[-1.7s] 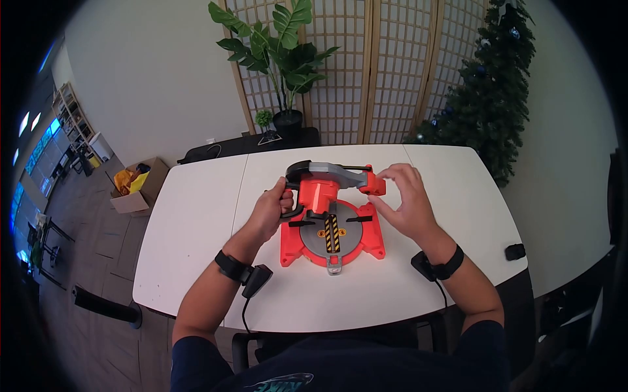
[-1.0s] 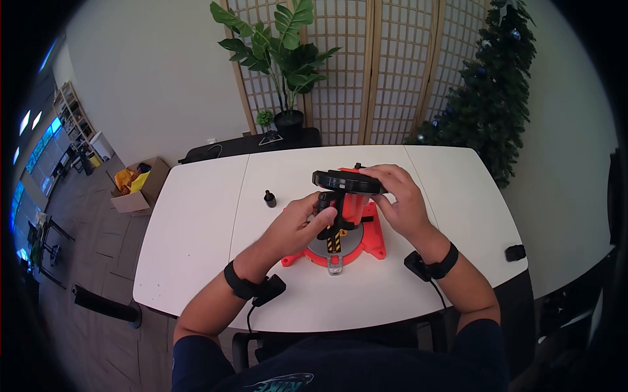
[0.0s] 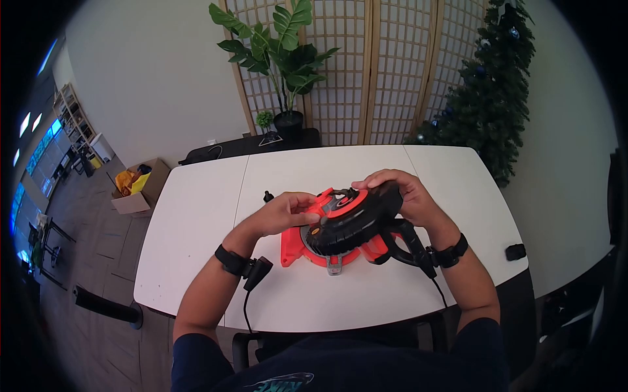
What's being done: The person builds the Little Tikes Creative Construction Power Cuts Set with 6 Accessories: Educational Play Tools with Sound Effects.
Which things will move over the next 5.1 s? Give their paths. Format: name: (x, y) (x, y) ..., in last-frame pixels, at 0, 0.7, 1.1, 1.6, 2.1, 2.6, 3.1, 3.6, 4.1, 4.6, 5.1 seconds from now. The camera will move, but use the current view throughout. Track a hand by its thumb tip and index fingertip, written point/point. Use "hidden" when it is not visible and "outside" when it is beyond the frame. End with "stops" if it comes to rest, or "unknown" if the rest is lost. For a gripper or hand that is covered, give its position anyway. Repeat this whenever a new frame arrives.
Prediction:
toy miter saw head with black blade guard and handle: (355, 218) (348, 197) (344, 190) (339, 201) (332, 203) (341, 200) (334, 187) (333, 179) (336, 177) (337, 175) (336, 183)
left hand: (319, 218)/(327, 206) (302, 190)/(294, 173) (302, 192)/(296, 178) (312, 204)/(304, 189) (305, 201)/(304, 189) (316, 204)/(311, 190) (323, 200)/(327, 183) (325, 199)/(320, 178) (334, 203)/(332, 175) (330, 204)/(323, 175) (334, 202)/(336, 179)
right hand: (377, 200)/(367, 180) (386, 182)/(372, 189) (379, 180)/(383, 195) (358, 206)/(371, 194) (341, 240)/(359, 195) (351, 217)/(370, 175) (357, 188)/(363, 168) (351, 171)/(353, 157) (353, 166)/(355, 153) (356, 165)/(358, 155) (354, 172)/(356, 159)

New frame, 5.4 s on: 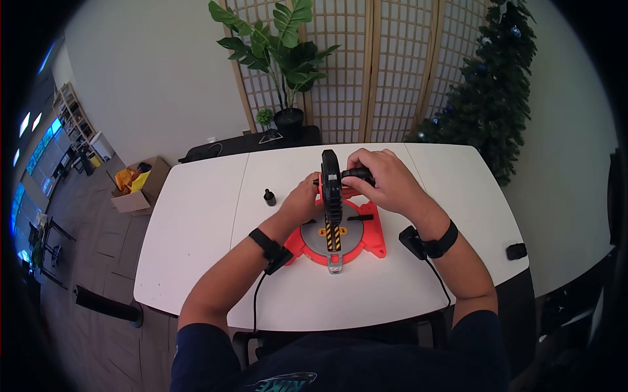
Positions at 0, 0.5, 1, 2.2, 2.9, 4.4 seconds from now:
toy miter saw head with black blade guard and handle: (336, 185) (336, 189) (337, 191) (340, 190) (343, 206) (341, 185)
left hand: (332, 202)/(336, 187) (325, 202)/(325, 182) (322, 201)/(324, 182) (321, 198)/(322, 174) (311, 195)/(322, 169) (305, 245)/(297, 198)
right hand: (346, 179)/(354, 167) (343, 191)/(361, 181) (343, 193)/(362, 184) (351, 199)/(365, 186) (358, 236)/(367, 218) (373, 190)/(370, 175)

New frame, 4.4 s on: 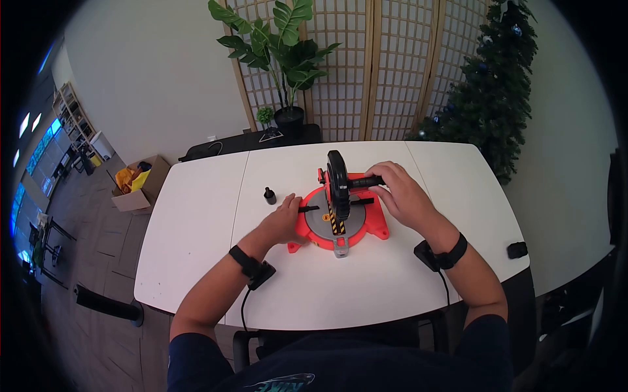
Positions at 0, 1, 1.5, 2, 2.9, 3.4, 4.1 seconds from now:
black screw-in knob: (270, 196) (270, 196) (270, 196) (272, 193) (338, 245) (370, 217) (364, 209)
left hand: (306, 243)/(298, 196) (299, 217)/(288, 187) (273, 198)/(266, 180) (280, 198)/(272, 189) (331, 254)/(333, 233) (299, 238)/(292, 192) (307, 243)/(297, 193)
right hand: (374, 188)/(371, 173) (376, 232)/(368, 192) (376, 230)/(366, 194) (376, 227)/(375, 197) (339, 255)/(340, 242) (366, 222)/(370, 214) (359, 207)/(363, 204)

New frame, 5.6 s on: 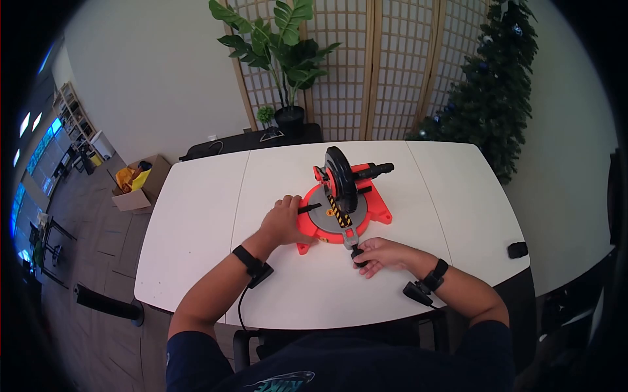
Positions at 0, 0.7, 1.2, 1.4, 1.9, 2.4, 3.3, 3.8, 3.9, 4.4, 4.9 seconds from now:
toy miter saw head with black blade guard and handle: (343, 178) (340, 169) (338, 167) (337, 167) (339, 167) (339, 168) (339, 169) (339, 169) (339, 170) (339, 171) hidden
right hand: (354, 255)/(355, 257) (355, 244)/(358, 251) (356, 237)/(352, 245) (360, 236)/(355, 243) (357, 242)/(353, 244) (358, 245)/(354, 242) (357, 243)/(352, 247) stops

